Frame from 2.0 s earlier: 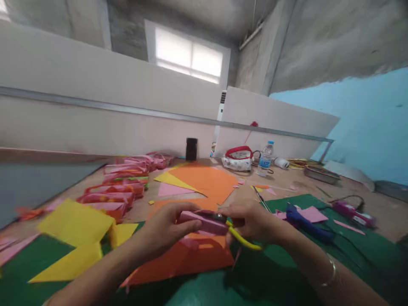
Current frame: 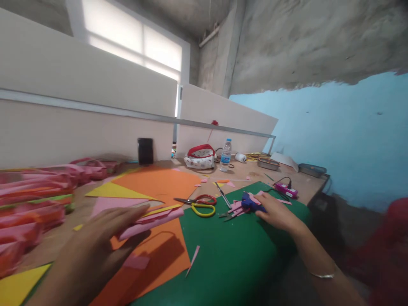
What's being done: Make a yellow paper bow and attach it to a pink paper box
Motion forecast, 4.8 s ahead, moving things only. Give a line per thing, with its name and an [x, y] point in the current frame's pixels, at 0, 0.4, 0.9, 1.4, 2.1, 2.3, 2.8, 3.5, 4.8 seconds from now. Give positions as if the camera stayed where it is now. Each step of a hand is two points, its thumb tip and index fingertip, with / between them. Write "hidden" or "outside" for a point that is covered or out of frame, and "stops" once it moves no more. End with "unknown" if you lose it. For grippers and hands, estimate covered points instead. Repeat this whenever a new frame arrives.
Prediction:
pink paper box with yellow strip: [152, 220] [154, 223] [157, 227] [158, 229] [146, 219] [153, 229] [149, 239] stops
blue glue gun: [252, 202] [253, 187] [209, 247] [204, 246] [236, 224] [258, 211] [230, 252] [209, 233] [221, 220]
pointed pink paper scrap: hidden hidden hidden hidden [196, 226] [190, 234] [171, 266] [185, 258] hidden
left hand: [148, 229]/[150, 206] [149, 232]/[153, 215] [151, 235]/[157, 217] [149, 239]/[159, 219] [143, 224]/[150, 212] [143, 238]/[153, 219] [180, 265]/[182, 264] [186, 257]/[179, 274] unknown
right hand: [259, 209]/[252, 198] [257, 195]/[253, 184] [215, 257]/[199, 237] [215, 257]/[197, 243] [239, 234]/[229, 220] [258, 220]/[254, 207] [226, 275]/[218, 260] [204, 268]/[197, 251] [223, 242]/[212, 242]

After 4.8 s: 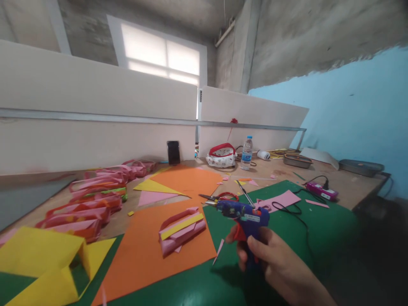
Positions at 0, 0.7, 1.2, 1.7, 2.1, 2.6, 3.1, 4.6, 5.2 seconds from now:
blue glue gun: [244, 217] [242, 226] [217, 247] [215, 250] [214, 247] [214, 246] [208, 249] [218, 243] [237, 224]
right hand: [246, 238]/[235, 237] [242, 242]/[236, 231] [225, 261]/[221, 255] [225, 262]/[220, 261] [224, 258]/[219, 256] [225, 257]/[219, 255] [223, 256]/[216, 258] [231, 252]/[224, 250] [246, 230]/[243, 223]

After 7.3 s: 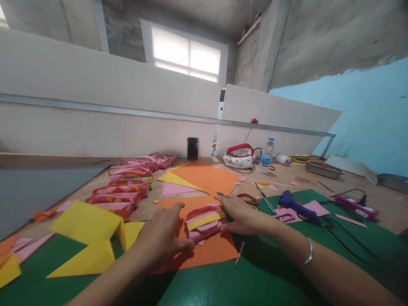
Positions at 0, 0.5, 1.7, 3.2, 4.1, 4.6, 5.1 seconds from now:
pink paper box with yellow strip: [205, 222] [200, 208] [136, 188] [78, 173] [103, 189] [94, 211] [97, 223]
small folded yellow paper: hidden hidden hidden hidden [140, 202] [181, 207] [200, 204]
large creased yellow paper sheet: [94, 236] [94, 236] [94, 236] [41, 235] [25, 251] stops
left hand: [189, 239]/[184, 206] [186, 220]/[183, 191] [119, 185]/[120, 177] [32, 184]/[18, 180] [70, 194]/[58, 186] [132, 211]/[129, 204] [193, 200]/[198, 203]
right hand: [222, 231]/[213, 198] [222, 212]/[216, 182] [209, 247]/[195, 243] [90, 256]/[91, 254] [148, 201]/[154, 205] [192, 215]/[194, 219] [206, 212]/[209, 216]

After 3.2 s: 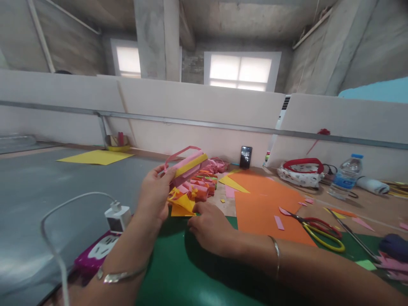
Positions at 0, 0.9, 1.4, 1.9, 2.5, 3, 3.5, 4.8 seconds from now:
pink paper box with yellow strip: [188, 167] [197, 181] [197, 196] [198, 206] stops
small folded yellow paper: hidden [220, 197] [261, 211] [279, 213] [267, 217] [278, 228] stops
large creased yellow paper sheet: [182, 203] [173, 211] stops
left hand: [177, 171]/[172, 167] [188, 180]/[181, 173] [226, 203]/[221, 197] [277, 207]/[279, 212] [271, 222]/[273, 218] [281, 235]/[275, 226] [270, 231]/[272, 220] [282, 229]/[271, 223]
right hand: [192, 227]/[190, 226] [226, 198]/[230, 202] [274, 222]/[275, 227] [286, 224]/[286, 229] [288, 232]/[276, 230] [283, 231]/[278, 225] [292, 234]/[278, 227] [281, 230]/[277, 226]

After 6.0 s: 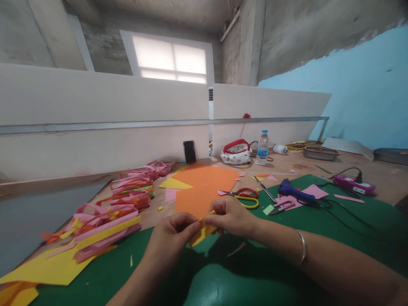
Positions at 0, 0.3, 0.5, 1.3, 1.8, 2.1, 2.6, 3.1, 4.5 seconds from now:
small folded yellow paper: [203, 229] [203, 227] [206, 227] [202, 226] [207, 226] [206, 226] [203, 224] [202, 227] [200, 215]
left hand: [204, 223]/[202, 231] [204, 221]/[201, 231] [203, 225]/[203, 235] [201, 220]/[197, 233] [203, 230]/[205, 224] [207, 230]/[208, 223] [202, 227]/[199, 204] [204, 234]/[204, 244] [204, 223]/[197, 202]
right hand: [203, 220]/[212, 225] [207, 214]/[213, 221] [207, 214]/[212, 220] [211, 221]/[198, 220] [216, 222]/[201, 225] [218, 220]/[200, 225] [204, 222]/[201, 224] [204, 226]/[202, 226] [206, 219]/[204, 221]

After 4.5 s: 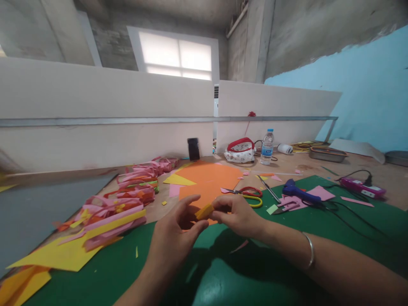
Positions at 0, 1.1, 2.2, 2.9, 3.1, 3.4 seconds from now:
small folded yellow paper: [204, 212] [200, 210] [214, 215] [204, 214] hidden hidden
left hand: [208, 219]/[201, 198] [204, 216]/[204, 212] [209, 214]/[204, 214] unknown
right hand: [209, 216]/[207, 217] [215, 215]/[205, 202] [213, 223]/[214, 224] [210, 222]/[201, 198] [212, 218]/[203, 207] [263, 181]/[264, 184]

